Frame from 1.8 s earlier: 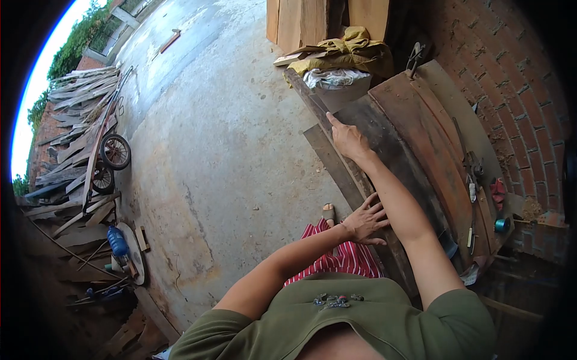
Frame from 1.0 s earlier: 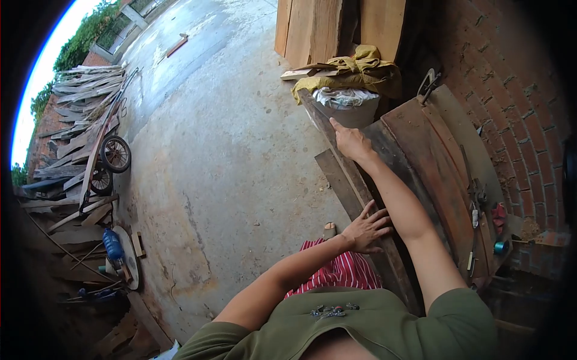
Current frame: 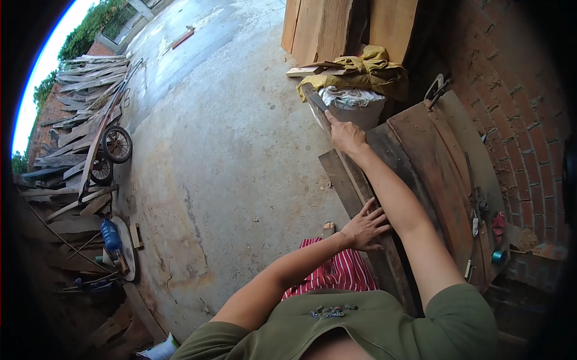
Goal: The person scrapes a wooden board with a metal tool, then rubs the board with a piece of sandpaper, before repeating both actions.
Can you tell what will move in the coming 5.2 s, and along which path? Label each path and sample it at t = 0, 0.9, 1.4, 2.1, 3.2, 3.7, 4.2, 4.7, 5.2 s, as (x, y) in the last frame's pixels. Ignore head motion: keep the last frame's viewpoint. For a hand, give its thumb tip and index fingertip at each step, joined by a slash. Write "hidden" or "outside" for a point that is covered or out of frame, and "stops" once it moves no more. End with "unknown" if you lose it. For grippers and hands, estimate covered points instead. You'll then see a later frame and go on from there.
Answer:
long narrow wooden board: (357, 180) (357, 181) (357, 179) hidden (382, 231) (378, 232) (376, 230) (372, 225) (369, 220)
metal chisel with wooden handle: (325, 110) (318, 105) (315, 96) (355, 161) (419, 260) (432, 259) (402, 265) (389, 246) (384, 234)
right hand: (335, 128)/(328, 112) (329, 124)/(318, 108) (323, 109)/(315, 93) (363, 183)/(357, 161) (420, 277)/(425, 261) (429, 272)/(434, 260) (408, 284)/(408, 268) (398, 268)/(395, 248) (393, 255)/(390, 236)

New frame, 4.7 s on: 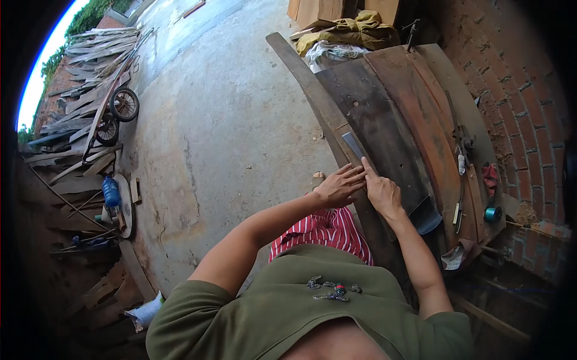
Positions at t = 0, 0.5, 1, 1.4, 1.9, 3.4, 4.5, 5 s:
long narrow wooden board: (343, 135) (340, 131) (334, 124) (327, 114) (322, 106) (326, 103) (345, 139) (348, 143)
metal chisel with wooden handle: (360, 154) (356, 144) (346, 130) (340, 117) (334, 105) (295, 53) (446, 135) (439, 125)
left hand: (354, 202)/(368, 182) (356, 201)/(368, 180) (355, 201)/(366, 178) (348, 176)/(354, 151) (351, 163)/(353, 142) (340, 156)/(352, 143) (339, 152)/(355, 144) (362, 183)/(383, 169)
right hand: (370, 180)/(366, 158) (365, 168)/(361, 146) (354, 151)/(351, 131) (347, 132)/(341, 114) (338, 115)/(331, 98) (293, 55)/(290, 46) (445, 161)/(453, 150) (460, 249)/(473, 249)

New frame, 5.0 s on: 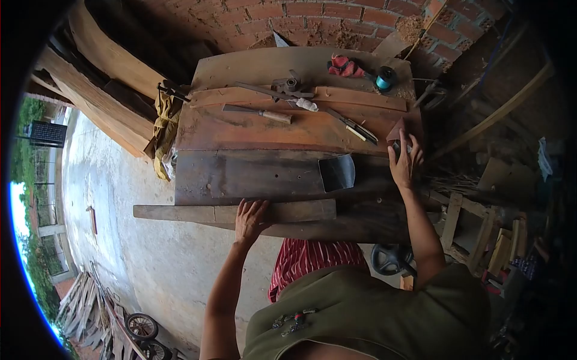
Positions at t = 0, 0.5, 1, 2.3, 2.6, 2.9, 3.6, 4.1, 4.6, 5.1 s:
long narrow wooden board: (234, 214) (269, 217) (271, 215) (259, 211) stops
dark folded sandpaper: (336, 172) (336, 172) (336, 172) (328, 175) (341, 164) (337, 207) (283, 230) (301, 225) (300, 222) (279, 220)
crumpled whitish paper piece: (403, 147) (402, 147) (396, 140) (401, 121) stops
left hand: (272, 224)/(267, 199) (318, 230)/(319, 206) (307, 231)/(305, 207) (255, 243)/(252, 228) (219, 261)/(212, 249) (203, 252)/(194, 240) (241, 222)/(236, 200) unknown
right hand: (395, 147)/(402, 131) (393, 149)/(397, 131) (385, 155)/(394, 135) (321, 186)/(337, 159) (332, 171)/(342, 157) (326, 211)/(341, 197) (283, 238)/(278, 221) (308, 231)/(300, 213) (306, 227)/(300, 211) (283, 229)/(275, 213)

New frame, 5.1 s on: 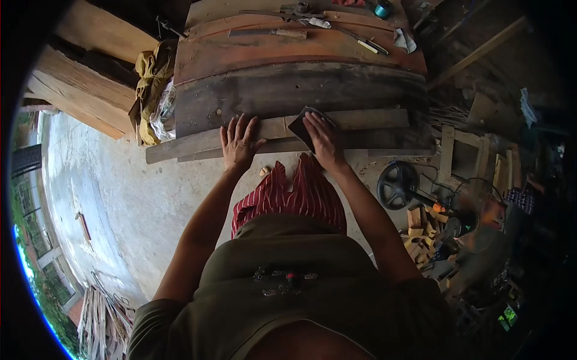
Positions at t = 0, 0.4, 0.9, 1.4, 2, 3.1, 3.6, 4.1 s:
long narrow wooden board: (281, 127) (280, 127) (279, 128) (277, 125) (278, 122) (276, 112) (279, 111) (282, 111)
dark folded sandpaper: (309, 128) (310, 127) (391, 114) (286, 123) (309, 123) (308, 119) (327, 115) (336, 112)
left hand: (264, 139)/(255, 115) (264, 142)/(254, 117) (260, 142)/(255, 114) (262, 141)/(258, 114) (260, 136)/(258, 114) (254, 114)/(246, 108) stops
right hand: (315, 136)/(307, 116) (313, 136)/(310, 116) (387, 122)/(392, 104) (291, 133)/(286, 118) (318, 133)/(312, 112) (318, 127)/(309, 107) (334, 124)/(330, 101) (339, 123)/(338, 101)

